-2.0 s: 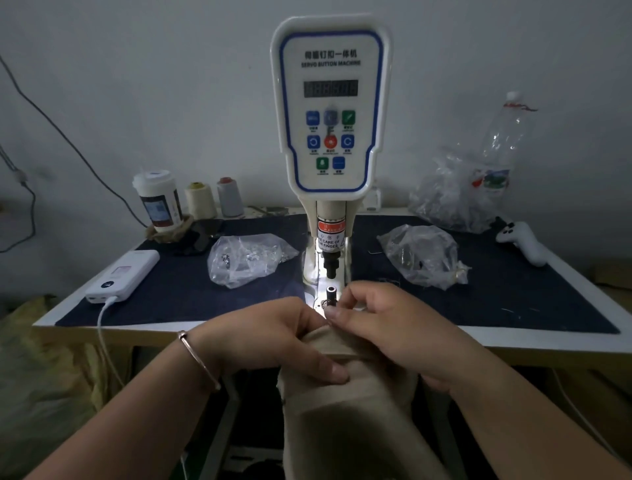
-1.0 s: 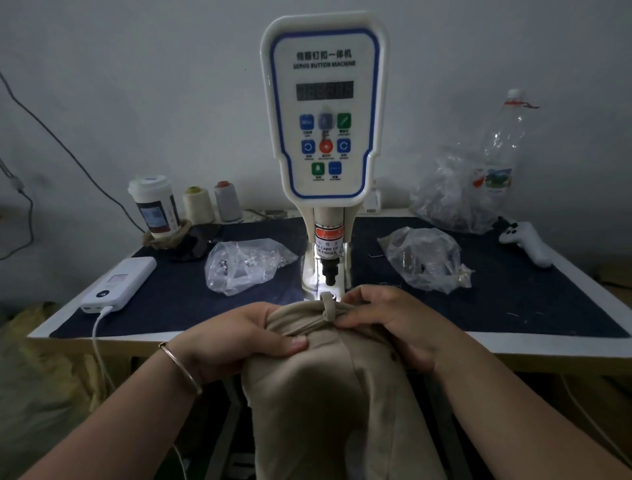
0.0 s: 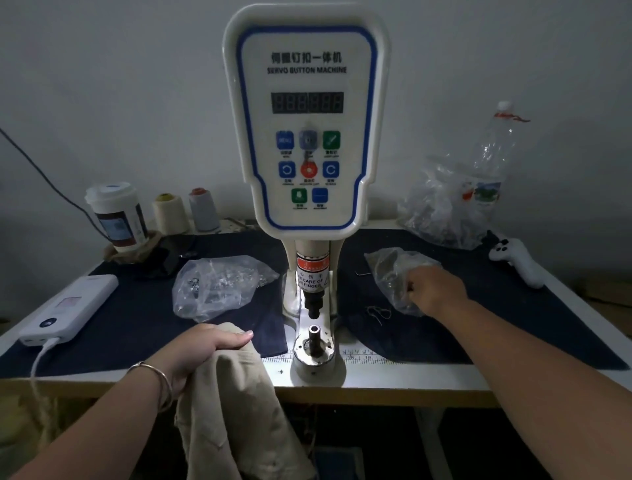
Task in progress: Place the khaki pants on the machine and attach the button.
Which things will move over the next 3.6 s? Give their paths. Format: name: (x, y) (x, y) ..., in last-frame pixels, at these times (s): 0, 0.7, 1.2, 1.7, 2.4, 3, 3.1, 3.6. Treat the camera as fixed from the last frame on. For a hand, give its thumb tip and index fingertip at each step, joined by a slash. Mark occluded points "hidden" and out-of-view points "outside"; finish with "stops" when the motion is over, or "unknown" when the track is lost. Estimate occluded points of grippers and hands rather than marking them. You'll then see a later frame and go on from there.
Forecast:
khaki shorts: (237, 411) (236, 411) (239, 413) (239, 415) (238, 414) (235, 424) (236, 424) (236, 429)
small metal button cap: hidden hidden hidden hidden hidden (346, 322) (324, 320) (313, 319)
right hand: (407, 287)/(415, 277) (408, 288)/(415, 281) (408, 291)/(410, 288) (407, 290)/(410, 280) (418, 296)/(418, 304) (351, 322)/(349, 317) (327, 324)/(324, 318) (312, 325)/(315, 316)

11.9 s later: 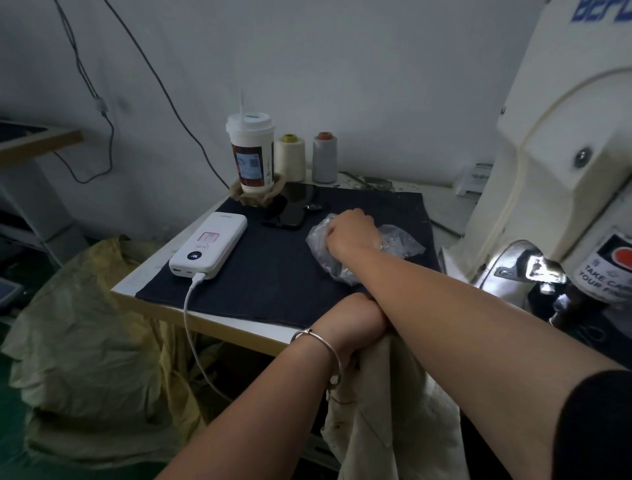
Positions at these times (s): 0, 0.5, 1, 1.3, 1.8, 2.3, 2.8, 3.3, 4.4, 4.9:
khaki shorts: hidden hidden (390, 452) (404, 432) (403, 426) (397, 421) (405, 429) (409, 434) (407, 435) outside
small metal button tack: hidden hidden hidden outside outside outside outside (560, 333) (535, 335) hidden
right hand: (336, 234)/(344, 220) (339, 228)/(345, 214) (369, 283)/(373, 288) outside outside (631, 381)/outside outside (560, 334)/(567, 341) (538, 331)/(539, 333) outside

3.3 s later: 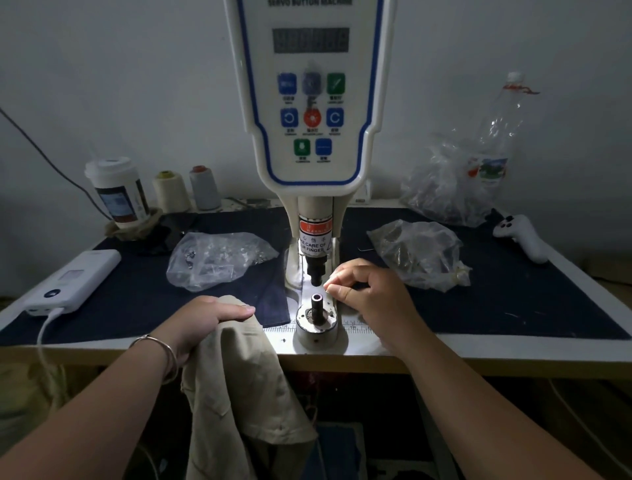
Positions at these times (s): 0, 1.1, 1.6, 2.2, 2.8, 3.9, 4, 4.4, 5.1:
khaki shorts: (242, 394) (239, 394) (243, 419) (318, 441) (337, 381) (326, 372) (326, 374) (325, 378) (322, 381)
left hand: (255, 311)/(250, 321) (256, 311)/(250, 319) (270, 339)/(273, 346) (287, 431)/(303, 431) (294, 310)/(301, 314) (284, 291)/(265, 311) (282, 291)/(268, 314) (279, 298)/(279, 301) (279, 297)/(279, 303)
right hand: (326, 288)/(326, 291) (317, 290)/(320, 291) (350, 327)/(345, 322) (379, 460)/(346, 419) (341, 284)/(338, 307) (337, 281)/(356, 306) (336, 284)/(355, 306) (337, 284)/(344, 292) (342, 284)/(351, 294)

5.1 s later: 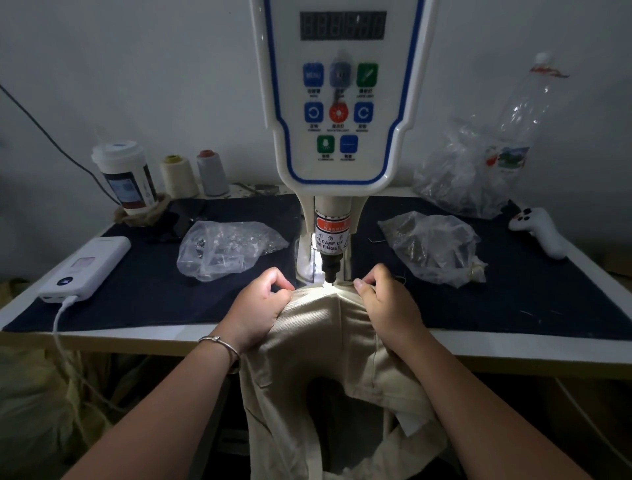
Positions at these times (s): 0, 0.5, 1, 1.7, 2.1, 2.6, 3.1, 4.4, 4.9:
khaki shorts: (334, 374) (335, 372) (334, 369) (330, 368) (329, 412) outside outside (408, 441) outside
left hand: (290, 290)/(290, 296) (290, 291)/(289, 296) (290, 291)/(288, 297) (287, 270)/(289, 264) (285, 307)/(291, 330) (369, 371)/(363, 357) (353, 391)/(351, 409) (252, 320)/(290, 341) (336, 371)/(354, 276)
right hand: (355, 278)/(364, 288) (358, 277)/(366, 288) (360, 278)/(366, 290) (366, 254)/(366, 268) (368, 304)/(377, 327) (336, 339)/(343, 361) (454, 473)/(410, 435) (586, 307)/(556, 305) (408, 364)/(361, 316)

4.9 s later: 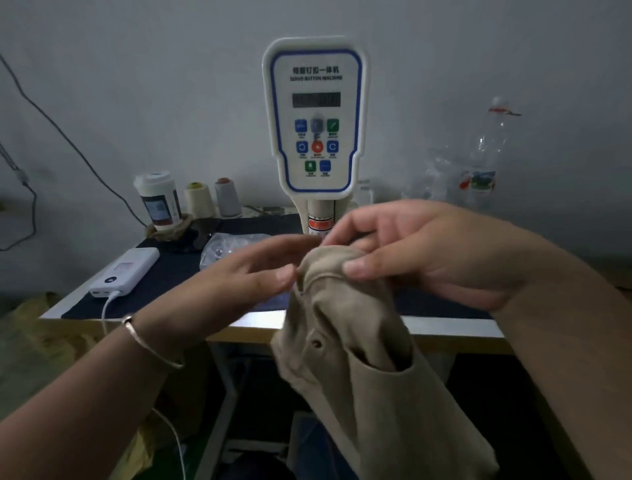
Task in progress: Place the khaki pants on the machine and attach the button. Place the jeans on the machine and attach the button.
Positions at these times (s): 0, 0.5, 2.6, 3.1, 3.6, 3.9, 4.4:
khaki shorts: (375, 371) (305, 377) hidden hidden hidden outside outside
left hand: (307, 278)/(328, 248) (244, 276)/(271, 266) unknown
right hand: (345, 274)/(323, 255) (441, 377)/(395, 352) unknown

